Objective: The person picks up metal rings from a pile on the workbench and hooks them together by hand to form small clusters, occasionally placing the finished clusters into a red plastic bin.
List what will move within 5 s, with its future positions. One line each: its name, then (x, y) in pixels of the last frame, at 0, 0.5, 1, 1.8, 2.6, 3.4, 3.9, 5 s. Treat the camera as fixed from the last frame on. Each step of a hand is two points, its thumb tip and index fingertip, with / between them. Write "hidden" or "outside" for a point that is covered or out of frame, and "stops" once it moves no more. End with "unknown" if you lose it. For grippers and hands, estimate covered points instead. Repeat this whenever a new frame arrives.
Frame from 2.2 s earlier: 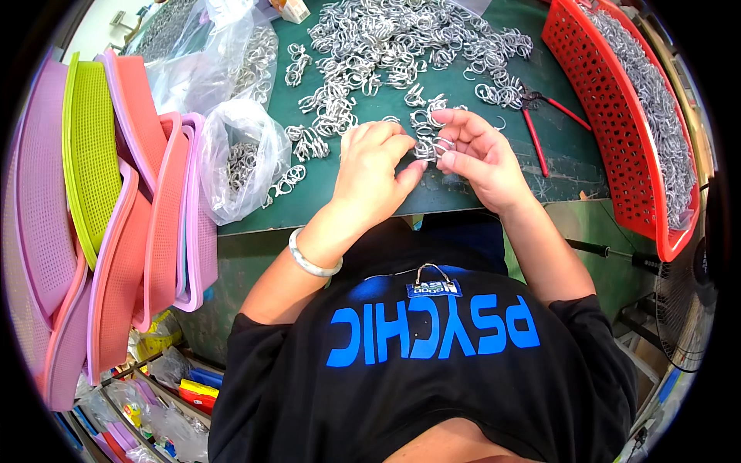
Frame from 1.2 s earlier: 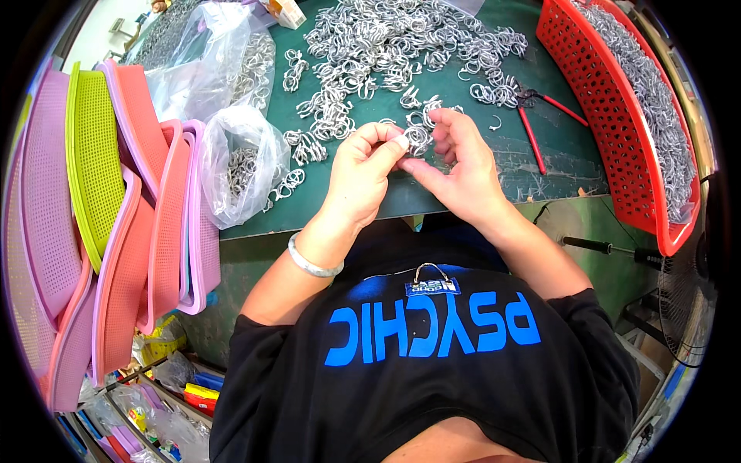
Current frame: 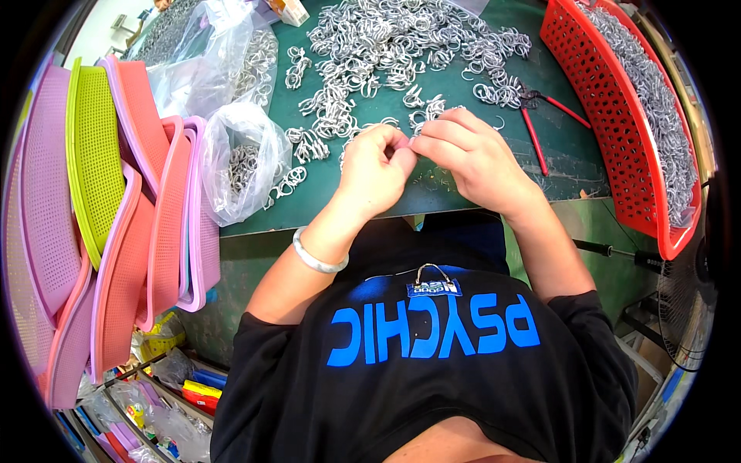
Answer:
left hand: (405, 150)/(402, 152) (408, 144)/(406, 144) (402, 143)/(401, 130) (412, 147)/(407, 142) (410, 139)/(405, 137) (414, 151)/(413, 142) (416, 161)/(416, 156) (393, 126)/(397, 134)
right hand: (442, 151)/(419, 135) (430, 145)/(432, 122) (439, 139)/(438, 106) (442, 138)/(433, 111) (445, 127)/(431, 107) (446, 135)/(437, 103) stops

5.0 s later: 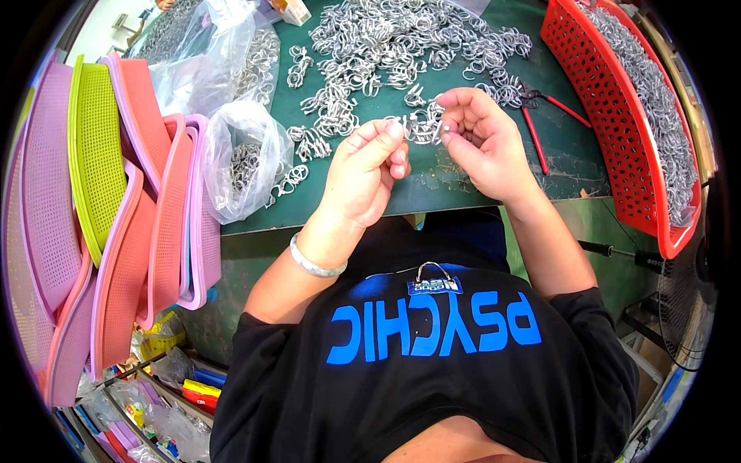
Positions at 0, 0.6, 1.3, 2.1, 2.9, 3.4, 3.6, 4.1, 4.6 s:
cluster of linked metal rings: (423, 128) (423, 129) (424, 134) (426, 141) (429, 140) (420, 139) (420, 139) (427, 151) (421, 142)
left hand: (394, 125)/(398, 133) (396, 130)/(402, 132) (400, 133)/(405, 137) (410, 137)/(407, 141) (401, 154)/(399, 132) (405, 140)/(410, 129) (407, 142)/(410, 128) (416, 157)/(422, 135) (420, 157)/(422, 127)
right hand: (448, 135)/(439, 104) (445, 131)/(439, 106) (436, 148)/(431, 110) (436, 167)/(453, 104) (439, 142)/(437, 105) (440, 139)/(439, 105) (441, 133)/(441, 106) (437, 141)/(434, 115) (444, 146)/(444, 105)

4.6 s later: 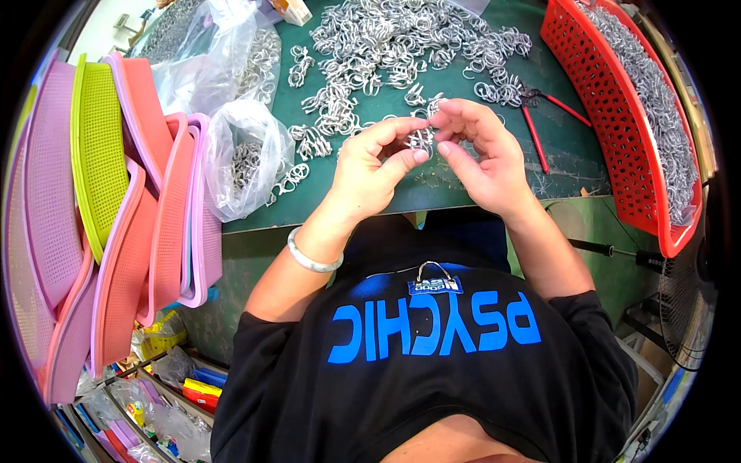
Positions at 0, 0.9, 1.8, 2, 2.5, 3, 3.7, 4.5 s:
left hand: (420, 155)/(422, 126) (406, 131)/(415, 123) (402, 132)/(416, 129) (401, 129)/(415, 134) (403, 130)/(414, 139) (404, 130)/(412, 141) (408, 129)/(418, 145) (409, 130)/(422, 148)

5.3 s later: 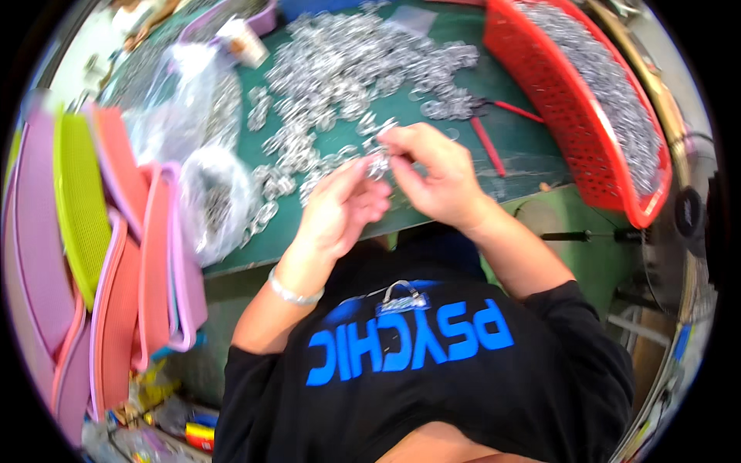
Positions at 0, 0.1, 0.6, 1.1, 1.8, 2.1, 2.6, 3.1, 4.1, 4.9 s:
cluster of linked metal rings: (377, 162) (392, 138) (646, 88) hidden hidden hidden hidden hidden hidden hidden
small bunch of metal rings: hidden hidden (352, 197) (352, 197) (352, 197) (344, 211) (336, 200) (338, 202) (337, 200) (328, 227)
few hooked metal rings: hidden hidden hidden hidden hidden hidden (351, 160) (355, 174) (352, 180) hidden
left hand: (358, 163)/(378, 164) (354, 165)/(376, 165) (335, 186)/(349, 178) (310, 199)/(318, 186) (328, 211)/(328, 198) (342, 205)/(346, 192) (328, 195)/(342, 185) (331, 195)/(345, 185) (329, 195)/(343, 184) (326, 197)/(341, 193)
right hand: (400, 156)/(389, 137) (417, 134)/(410, 117) (658, 90)/(655, 79) (663, 115)/(663, 104) (364, 194)/(351, 177) (352, 203)/(344, 191) (359, 153)/(354, 153) (360, 165)/(351, 161) (352, 173)/(351, 179) (339, 161)/(327, 147)

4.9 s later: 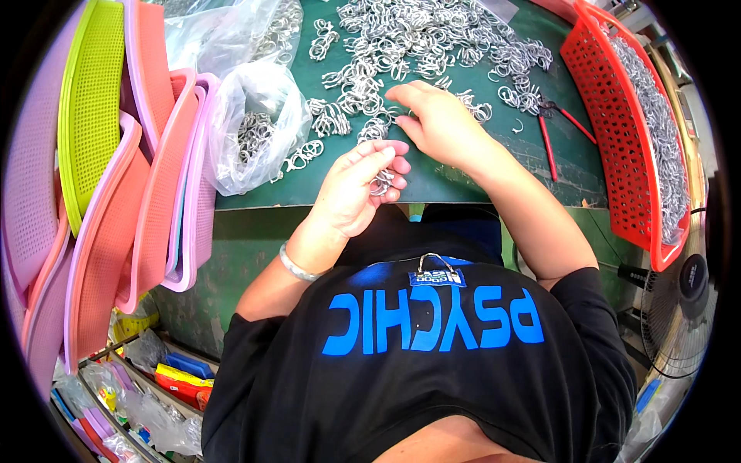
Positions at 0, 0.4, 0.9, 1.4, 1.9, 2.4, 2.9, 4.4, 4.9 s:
small bunch of metal rings: (382, 181) (371, 182) (386, 172) (402, 161) (419, 150) (422, 148) (422, 145) hidden hidden
tangled clump of metal rings: (375, 127) (397, 120) (422, 108) stops
few hooked metal rings: hidden hidden (449, 121) (452, 123) (460, 131) (459, 135) (454, 131) (477, 113) hidden
left hand: (386, 148)/(401, 149) (380, 148)/(390, 145) (389, 146)/(391, 137) (408, 153)/(413, 146) (447, 146)/(451, 132) (454, 149)/(453, 136) (456, 147)/(454, 134) outside outside
right hand: (405, 116)/(396, 97) (423, 103)/(413, 88) (461, 104)/(445, 87) (462, 121)/(452, 98) (467, 126)/(454, 111) (465, 129)/(453, 114) (459, 130)/(447, 118) (482, 120)/(475, 112) (449, 106)/(438, 76)

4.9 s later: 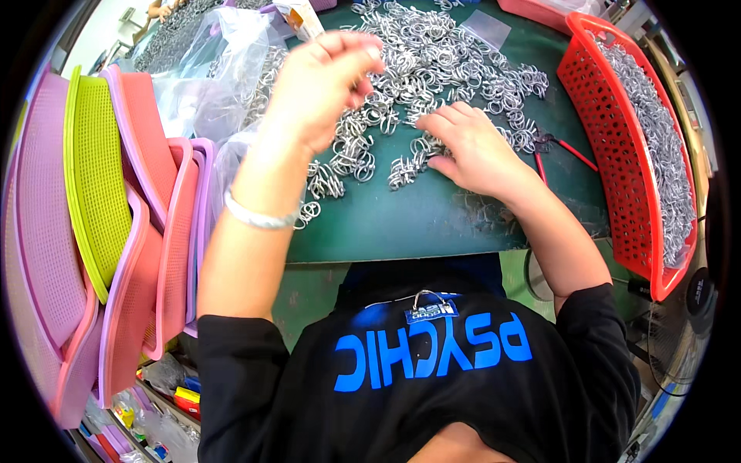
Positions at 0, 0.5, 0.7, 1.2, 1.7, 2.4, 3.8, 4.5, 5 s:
small bunch of metal rings: hidden hidden hidden (388, 169) (394, 187) hidden (391, 207) (448, 150) (583, 39)
small knot of metal rings: hidden hidden (436, 122) (428, 150) (438, 170) (429, 175) (421, 174) (469, 165) hidden
left hand: (374, 53)/(380, 46) (407, 189)/(407, 170) (408, 183)/(404, 167) (426, 157)/(426, 141) (434, 181)/(433, 162) (426, 177)/(423, 172) (399, 166)/(414, 182) (454, 117)/(469, 125) (598, 26)/(599, 34)
right hand: (439, 156)/(425, 126) (443, 126)/(432, 104) (446, 126)/(435, 106) (445, 150)/(430, 126) (454, 162)/(439, 136) (446, 172)/(432, 152) (444, 171)/(430, 160) (479, 187)/(473, 177) (487, 215)/(485, 204)

